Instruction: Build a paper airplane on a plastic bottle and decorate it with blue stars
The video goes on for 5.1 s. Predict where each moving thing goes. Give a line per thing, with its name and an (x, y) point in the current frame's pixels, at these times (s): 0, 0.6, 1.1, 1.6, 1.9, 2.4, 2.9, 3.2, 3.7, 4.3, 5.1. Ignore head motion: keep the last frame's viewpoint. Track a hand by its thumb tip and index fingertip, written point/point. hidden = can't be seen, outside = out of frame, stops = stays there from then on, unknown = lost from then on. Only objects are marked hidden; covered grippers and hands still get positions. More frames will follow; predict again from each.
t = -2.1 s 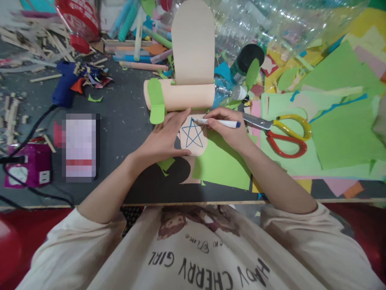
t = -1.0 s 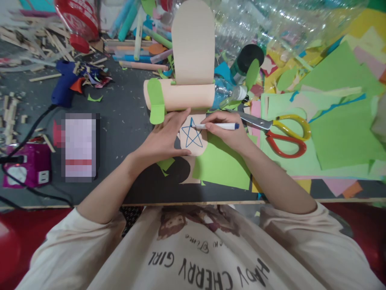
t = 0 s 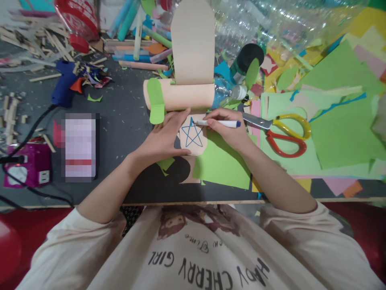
white marker with blue end: (218, 123) (219, 124) (219, 124) (219, 124) (220, 124) (221, 123) (216, 130) (214, 133) (216, 131) (216, 134) (217, 130)
right hand: (204, 121)/(204, 125) (204, 123)/(205, 127) (205, 123)/(205, 127) (206, 122)/(206, 127) (208, 123)/(206, 126) (210, 121)/(208, 125) (203, 128)/(202, 132) (200, 130)/(201, 135) (202, 128)/(202, 133) (201, 131)/(202, 137) (204, 126)/(204, 132)

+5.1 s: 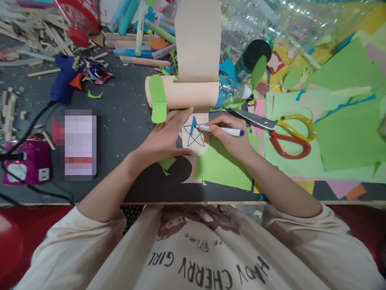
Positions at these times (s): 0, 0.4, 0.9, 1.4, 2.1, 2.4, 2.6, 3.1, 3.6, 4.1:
right hand: (207, 126)/(206, 132) (202, 134)/(206, 141) (203, 133)/(206, 140) (202, 133)/(205, 140) (204, 127)/(207, 130) (202, 132)/(206, 136) (202, 133)/(206, 139) (203, 129)/(208, 135) (203, 130)/(208, 137) (201, 134)/(206, 139)

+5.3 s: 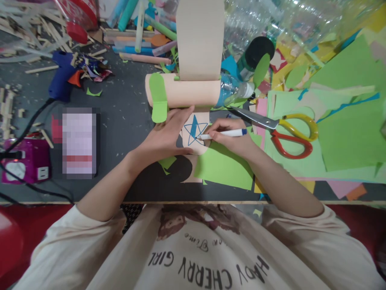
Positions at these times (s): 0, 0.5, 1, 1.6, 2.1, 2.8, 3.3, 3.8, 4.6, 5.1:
white marker with blue end: (221, 135) (223, 128) (222, 128) (226, 127) (225, 128) (222, 133) (223, 132) (221, 134) (225, 130) (227, 127)
right hand: (204, 134)/(208, 139) (207, 125)/(209, 130) (206, 126)/(210, 131) (209, 122)/(213, 128) (207, 124)/(211, 130) (206, 133)/(211, 139) (207, 130)/(211, 137) (205, 132)/(209, 139) (208, 128)/(211, 133) (213, 125)/(213, 129)

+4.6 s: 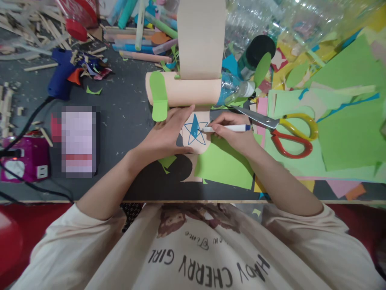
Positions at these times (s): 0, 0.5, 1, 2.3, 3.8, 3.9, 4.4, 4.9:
white marker with blue end: (225, 129) (227, 126) (228, 127) (227, 129) (216, 141) (216, 141) (214, 146) (214, 147)
right hand: (208, 127)/(212, 132) (213, 124)/(213, 128) (211, 126)/(214, 133) (214, 127)/(215, 133) (203, 140)/(205, 143) (202, 141)/(204, 144) (201, 147)/(203, 150) (201, 149)/(203, 152)

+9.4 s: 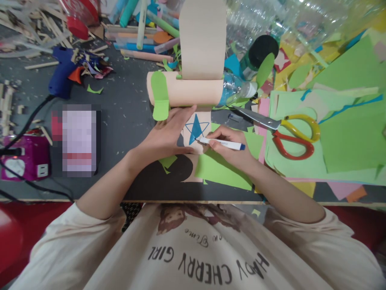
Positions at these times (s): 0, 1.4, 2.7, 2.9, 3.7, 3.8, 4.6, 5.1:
white marker with blue end: (220, 143) (225, 131) (225, 131) (227, 130) (232, 125) (229, 129) (227, 132) (227, 132)
right hand: (207, 142)/(209, 147) (203, 130)/(210, 136) (205, 131)/(213, 137) (209, 129)/(214, 134) (218, 116)/(209, 127) (209, 125)/(207, 132) (211, 133)/(210, 139) (209, 134)/(210, 139)

